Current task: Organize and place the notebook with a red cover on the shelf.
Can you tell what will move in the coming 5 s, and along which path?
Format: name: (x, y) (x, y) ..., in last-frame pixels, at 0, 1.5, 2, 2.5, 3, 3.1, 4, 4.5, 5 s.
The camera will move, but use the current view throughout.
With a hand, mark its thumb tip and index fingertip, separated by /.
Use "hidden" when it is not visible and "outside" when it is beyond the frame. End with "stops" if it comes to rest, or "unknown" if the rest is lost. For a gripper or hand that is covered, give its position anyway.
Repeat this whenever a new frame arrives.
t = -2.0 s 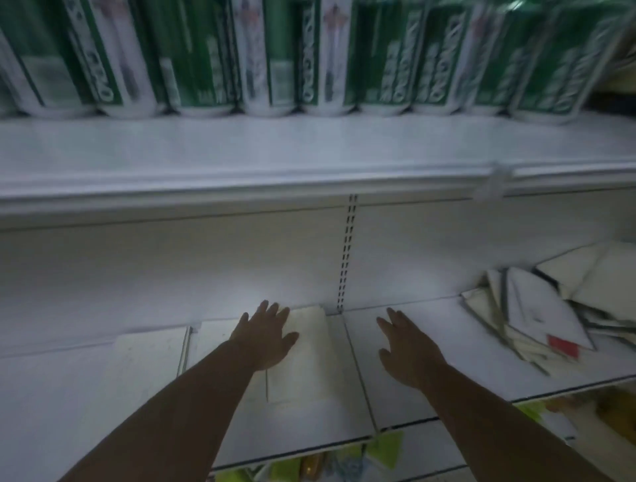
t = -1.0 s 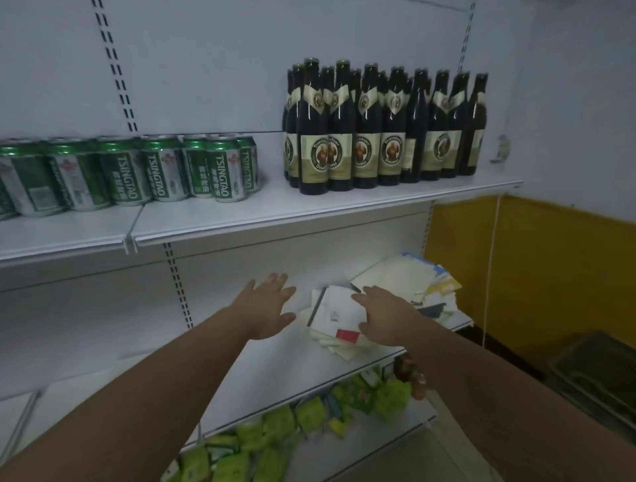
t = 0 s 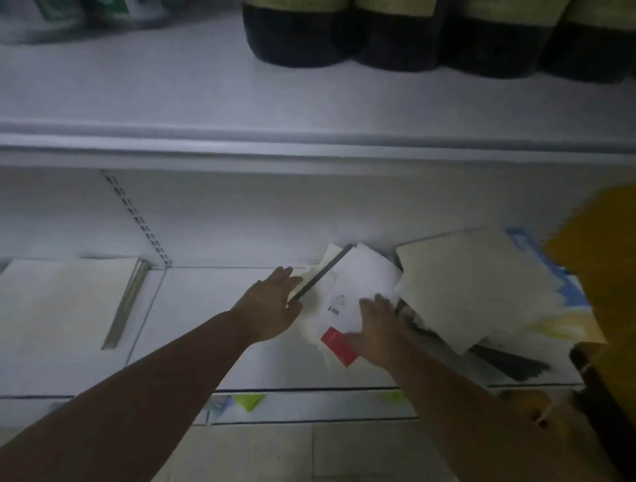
notebook with blue stripe: (348, 288) (305, 266) (259, 293) (277, 342) hidden hidden hidden hidden hidden
stack of red-striped notebooks: (338, 344) (338, 344) (337, 298) (280, 293) (158, 402) (140, 456) outside outside outside
left hand: (301, 299)/(300, 272) (295, 270)/(298, 260) (252, 288)/(250, 275) (240, 253)/(265, 285) (135, 408)/(140, 385) (118, 464)/(123, 438) outside outside outside
right hand: (341, 333)/(361, 308) (351, 307)/(343, 295) (341, 343)/(337, 324) (326, 331)/(298, 337) (240, 366)/(220, 335) (231, 408)/(224, 402) outside outside outside

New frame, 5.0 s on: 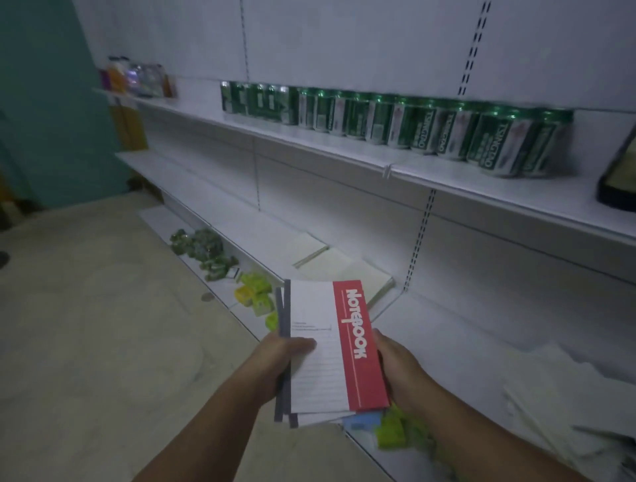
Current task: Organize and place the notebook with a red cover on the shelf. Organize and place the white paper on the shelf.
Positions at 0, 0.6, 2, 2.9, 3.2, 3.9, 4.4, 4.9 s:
stack of red-striped notebooks: (333, 348) (294, 286) (260, 233) (275, 231) stops
left hand: (314, 350)/(318, 336) (280, 257)/(280, 256) (244, 225)/(246, 229) (256, 189)/(269, 186) (270, 192)/(289, 188) (386, 265)/(420, 257) (549, 322)/(578, 311) (544, 362)/(561, 346)
right hand: (366, 328)/(346, 348) (309, 283)/(303, 273) (260, 235)/(256, 231) (262, 212)/(280, 205) (267, 220)/(290, 211) (373, 313)/(414, 303) (571, 415)/(619, 401) (624, 448)/outside

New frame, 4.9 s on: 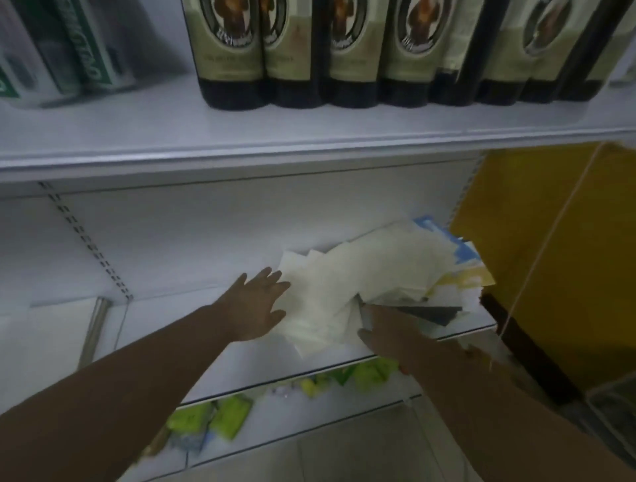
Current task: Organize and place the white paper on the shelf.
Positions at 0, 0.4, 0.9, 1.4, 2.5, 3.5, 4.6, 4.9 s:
stack of white paper: (323, 293) (322, 290) (307, 282) (223, 294) (231, 312) (249, 310) outside outside
left hand: (285, 306)/(289, 275) (281, 301)/(281, 277) (286, 272)/(269, 264) (228, 300)/(224, 307) (227, 317)/(208, 308) (227, 300)/(225, 306) outside outside
right hand: (361, 324)/(369, 299) (328, 296)/(335, 306) (333, 294)/(327, 283) (314, 309)/(321, 292) (302, 325)/(294, 302) (290, 342)/(272, 339) outside outside

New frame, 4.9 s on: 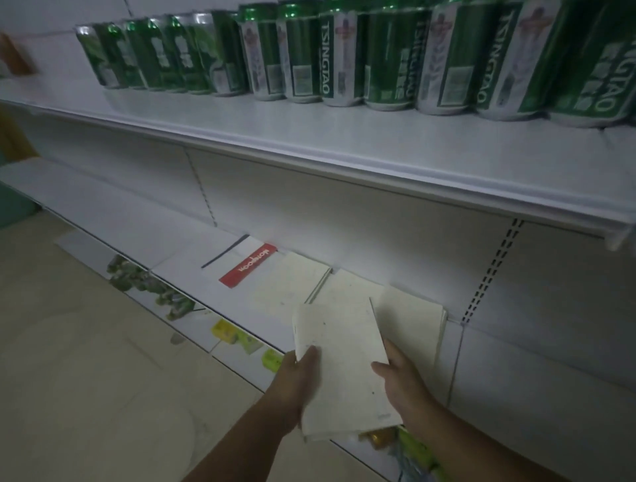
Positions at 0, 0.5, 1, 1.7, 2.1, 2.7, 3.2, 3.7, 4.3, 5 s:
stack of white paper: (344, 366) (328, 307) (339, 302) stops
left hand: (317, 342)/(322, 353) (303, 301)/(305, 305) (327, 290)/(324, 297) (469, 339)/(484, 313) outside outside outside outside outside outside
right hand: (369, 369)/(364, 341) (352, 319)/(349, 314) (358, 339)/(367, 325) (482, 402)/(517, 362) outside outside outside outside outside outside

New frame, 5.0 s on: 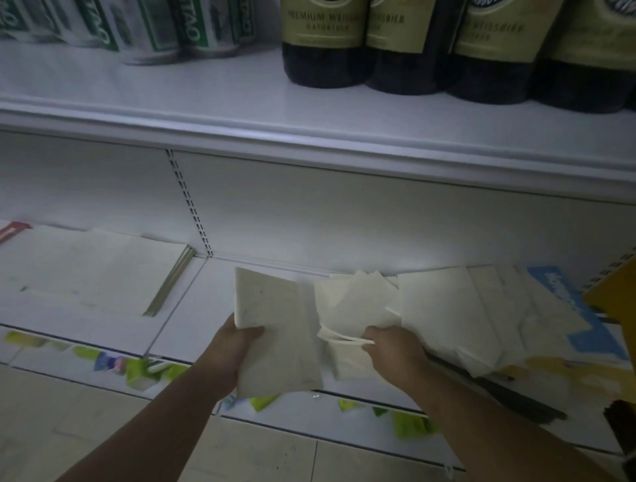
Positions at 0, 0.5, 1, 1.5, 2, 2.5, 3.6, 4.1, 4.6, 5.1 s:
stack of white paper: (276, 333) (286, 332) (265, 324) (261, 340) (289, 337) (202, 362) outside outside outside (51, 256)
left hand: (269, 331)/(270, 310) (271, 291)/(280, 308) (267, 324)/(258, 311) (263, 330)/(256, 317) (285, 346)/(279, 324) (159, 401)/(175, 368) outside outside outside outside/(0, 253)
right hand: (359, 340)/(364, 336) (340, 328)/(334, 331) (329, 361)/(345, 319) (357, 299)/(346, 280) (301, 410)/(287, 370) (229, 363)/(225, 348) outside outside outside (23, 258)/(33, 259)

